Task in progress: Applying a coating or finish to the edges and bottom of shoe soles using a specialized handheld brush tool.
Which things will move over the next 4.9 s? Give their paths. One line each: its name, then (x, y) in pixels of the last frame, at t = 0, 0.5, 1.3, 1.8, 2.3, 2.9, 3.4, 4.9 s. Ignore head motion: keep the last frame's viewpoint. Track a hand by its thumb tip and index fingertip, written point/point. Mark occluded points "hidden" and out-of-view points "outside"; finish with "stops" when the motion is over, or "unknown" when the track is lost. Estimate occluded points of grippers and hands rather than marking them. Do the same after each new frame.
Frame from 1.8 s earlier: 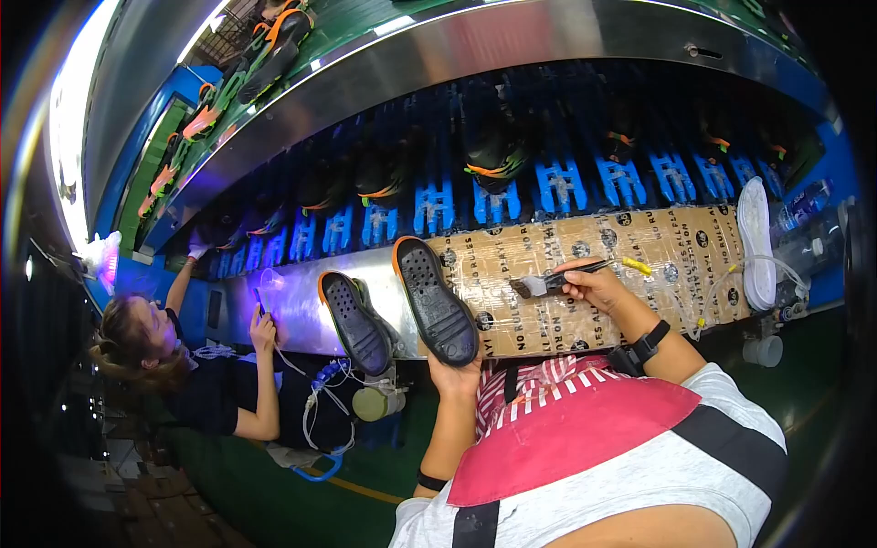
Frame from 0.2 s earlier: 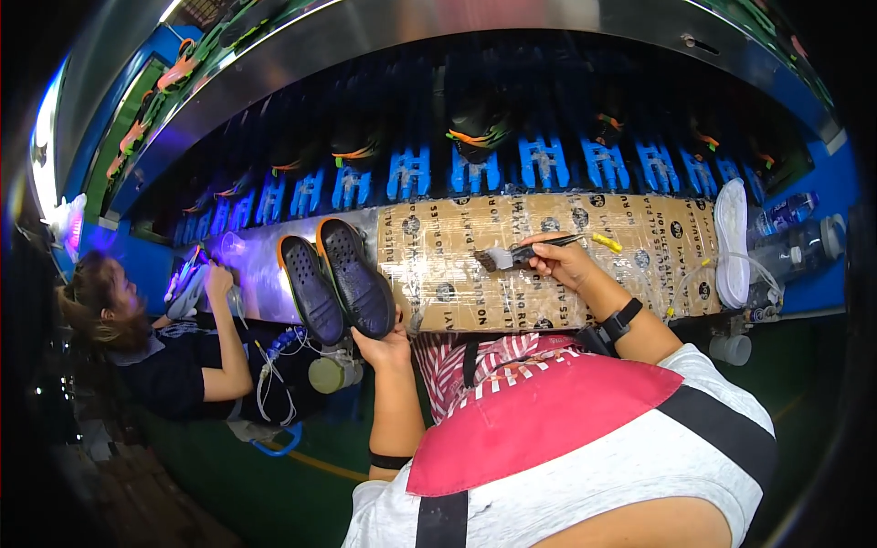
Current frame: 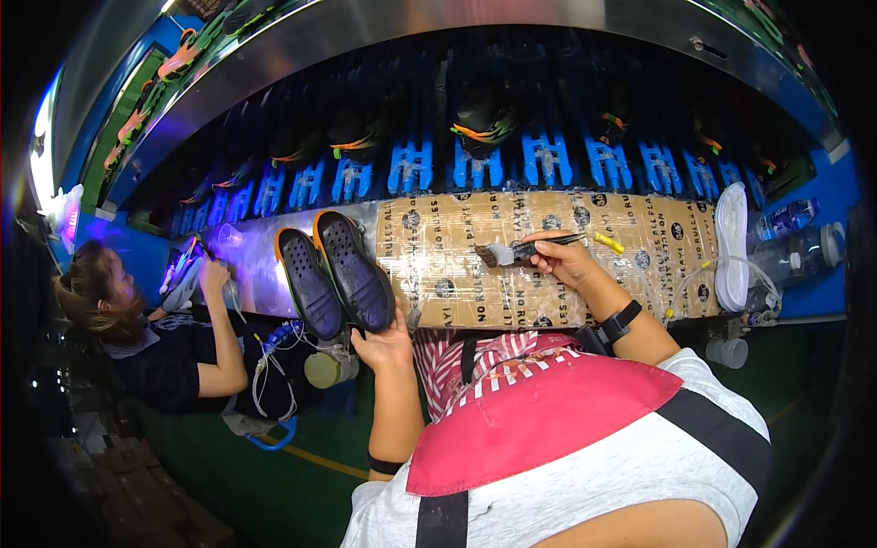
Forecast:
black coating brush with yellow tube fitting: (529, 249) (529, 251) (527, 256) (521, 253) (556, 231) (614, 252) (621, 266) (515, 380)
black sole with orange and green trim: (193, 48) (193, 48) (207, 32) (172, 53) (354, 127) (478, 262) (479, 259) (447, 278)
left hand: (350, 325)/(366, 300) (266, 305)/(245, 288) (190, 69)/(159, 61) (152, 89)/(145, 94) (289, 329)/(265, 324) (472, 343)/(450, 331) (457, 288)/(474, 274) (457, 323)/(484, 304)
right hand: (537, 244)/(525, 239) (536, 245)/(524, 242) (536, 252)/(524, 248) (527, 249)/(513, 244) (566, 228)/(547, 221) (614, 253)/(596, 240) (620, 269)/(603, 255) (500, 364)/(491, 353)

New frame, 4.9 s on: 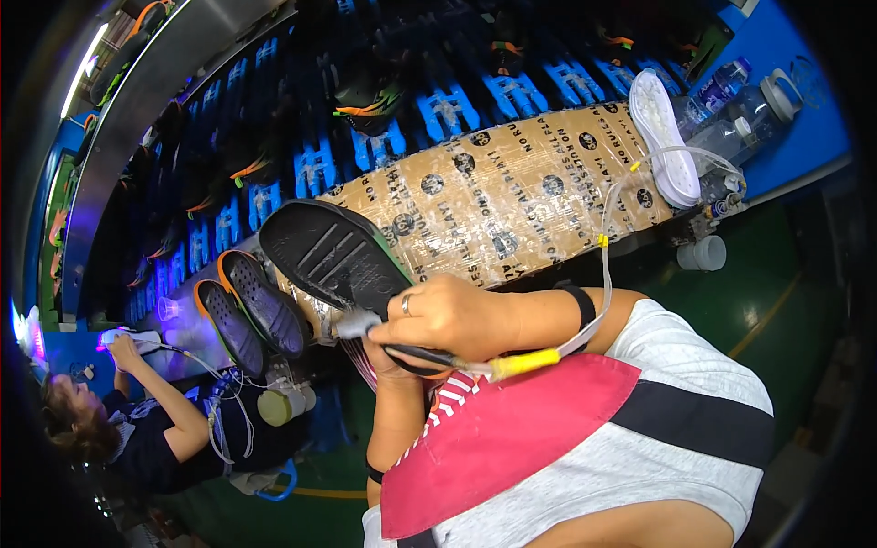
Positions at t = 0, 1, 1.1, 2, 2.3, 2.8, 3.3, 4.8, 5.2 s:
black coating brush with yellow tube fitting: (418, 353) (420, 340) (424, 352) (426, 355) (430, 354) (435, 357) (447, 343) (373, 280) (368, 317)
black sole with orange and green trim: (343, 267) (277, 313) (275, 317) (286, 290) (347, 272) (395, 280) (362, 281) (375, 306) (363, 302)
left hand: (367, 308)/(393, 281) (285, 346)/(302, 296) (284, 353)/(302, 297) (294, 353)/(315, 299) (318, 326)/(342, 297) (350, 309)/(373, 290) (327, 300)/(351, 287) (351, 343)/(383, 302) (348, 345)/(372, 304)
right hand: (399, 340)/(379, 331) (406, 361)/(382, 351) (416, 381)/(390, 373) (414, 373)/(391, 370) (423, 375)/(401, 374) (425, 374)/(405, 373) (440, 361)/(420, 357) (350, 283)/(349, 270) (352, 311)/(344, 294)

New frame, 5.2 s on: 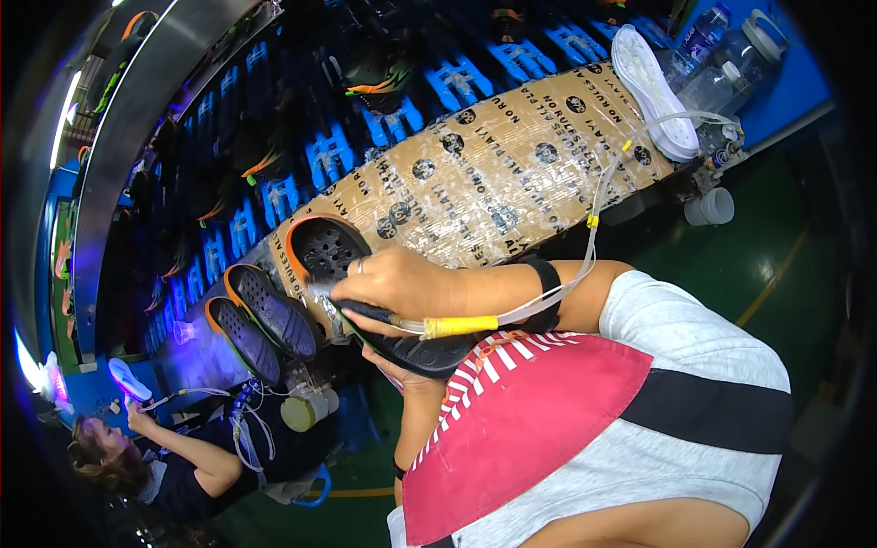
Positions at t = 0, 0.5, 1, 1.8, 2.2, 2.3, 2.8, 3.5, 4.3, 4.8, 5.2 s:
black coating brush with yellow tube fitting: (371, 312) (384, 336) (393, 340) (430, 364) (442, 361) (428, 356) (446, 369) (448, 350) (428, 273) (428, 262) (442, 221)
black sole with orange and green trim: (370, 299) (333, 299) (283, 312) (256, 341) (295, 291) (328, 274) (403, 290) (403, 310) (405, 290) (382, 280) (319, 276)
left hand: (360, 345)/(379, 300) (337, 356)/(351, 300) (300, 372)/(306, 300) (274, 413)/(276, 322) (274, 377)/(293, 306) (282, 356)/(308, 303) (334, 314)/(359, 288) (344, 309)/(363, 304) (351, 317)/(387, 291) (329, 309)/(356, 281) (299, 353)/(268, 339)
right hand: (354, 309)/(344, 293) (362, 342)/(346, 332) (378, 365)/(354, 352) (425, 390)/(396, 390) (431, 380)/(408, 384) (425, 376)/(401, 378) (446, 381)/(427, 382) (444, 356)/(419, 365) (413, 295)/(404, 285) (415, 283)/(398, 268) (430, 238)/(417, 221)

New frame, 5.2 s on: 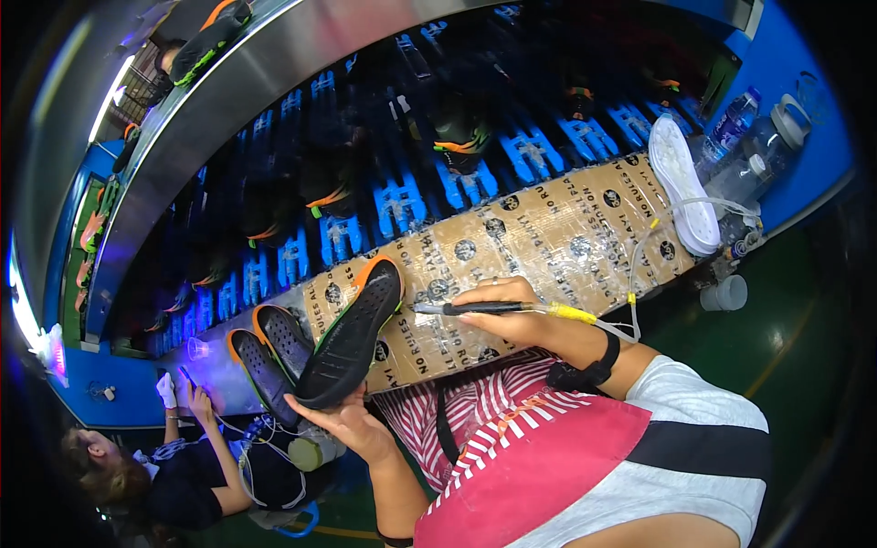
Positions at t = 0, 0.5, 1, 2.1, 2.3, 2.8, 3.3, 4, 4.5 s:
black coating brush with yellow tube fitting: (480, 307) (486, 288) (497, 285) (487, 299) (486, 299) (484, 311) stops
black sole with orange and green trim: (352, 336) (218, 324) (147, 115) (147, 115) hidden hidden hidden hidden hidden
left hand: (328, 407)/(295, 385) (177, 413)/(163, 398) (141, 176)/(128, 176) (438, 431)/(445, 443) stops
right hand: (466, 321)/(457, 304) (474, 301)/(466, 283) (479, 298)/(472, 280) (480, 305)/(471, 291) (481, 304)/(471, 295) (478, 321)/(466, 310) (474, 324)/(461, 313) stops

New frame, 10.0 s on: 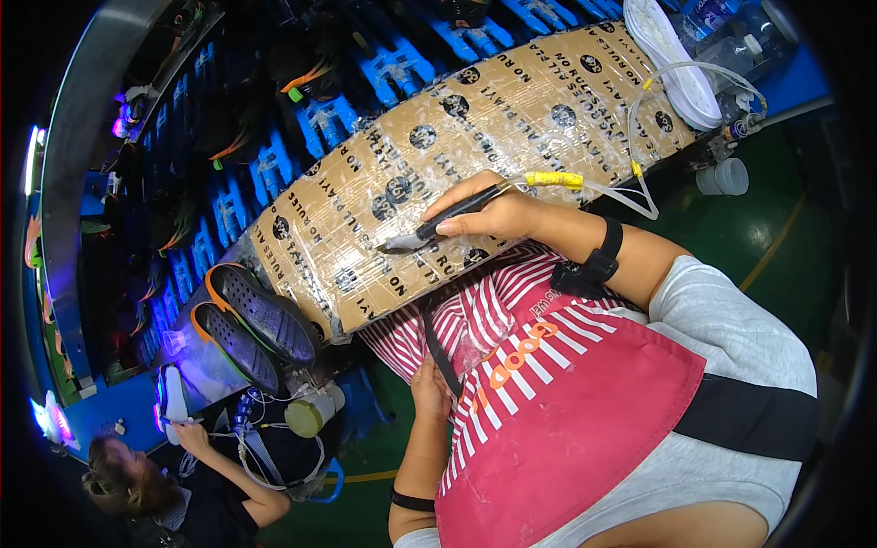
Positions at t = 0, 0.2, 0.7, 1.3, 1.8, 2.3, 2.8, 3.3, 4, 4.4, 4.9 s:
black coating brush with yellow tube fitting: (452, 210) (453, 208) (451, 209) (452, 213) (454, 209) (454, 210) (455, 185) (462, 183) (463, 200) (457, 192) (490, 148)
black sole with orange and green trim: hidden hidden hidden hidden hidden hidden hidden hidden (47, 199) hidden (322, 253)

